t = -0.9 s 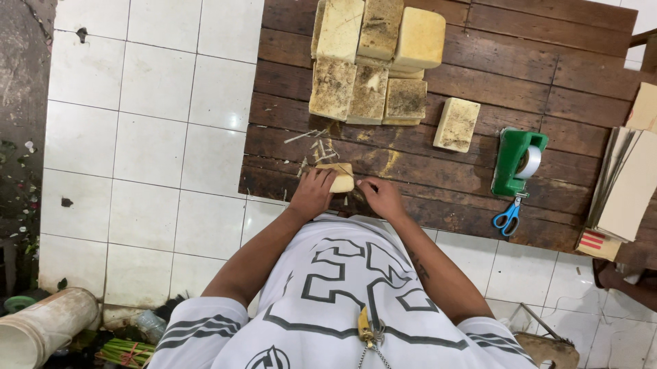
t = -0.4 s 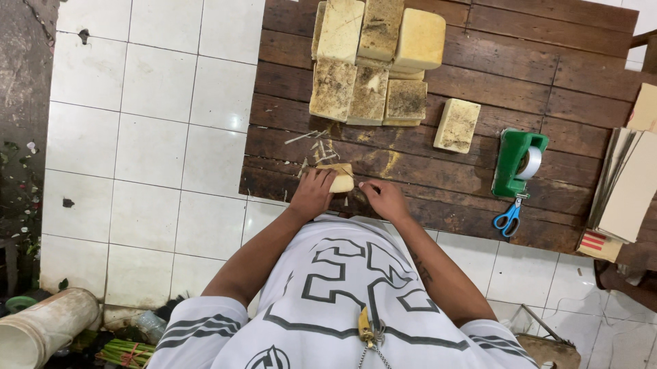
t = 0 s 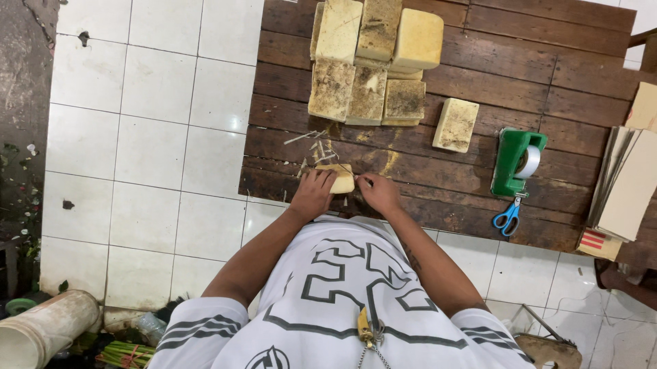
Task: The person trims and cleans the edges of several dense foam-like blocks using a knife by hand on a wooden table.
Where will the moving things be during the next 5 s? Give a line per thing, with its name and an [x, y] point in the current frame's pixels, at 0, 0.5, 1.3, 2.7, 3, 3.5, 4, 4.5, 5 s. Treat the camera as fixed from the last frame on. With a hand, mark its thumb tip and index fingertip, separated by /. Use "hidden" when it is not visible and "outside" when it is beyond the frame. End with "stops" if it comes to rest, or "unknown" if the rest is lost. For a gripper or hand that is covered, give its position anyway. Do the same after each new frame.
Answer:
right hand: [361, 176]/[357, 177] [363, 182]/[359, 181] [358, 181]/[356, 181] [357, 173]/[357, 176] [356, 177]/[355, 178] [361, 191]/[359, 193] [359, 185]/[359, 183] [357, 189]/[358, 188] [357, 183]/[360, 183]

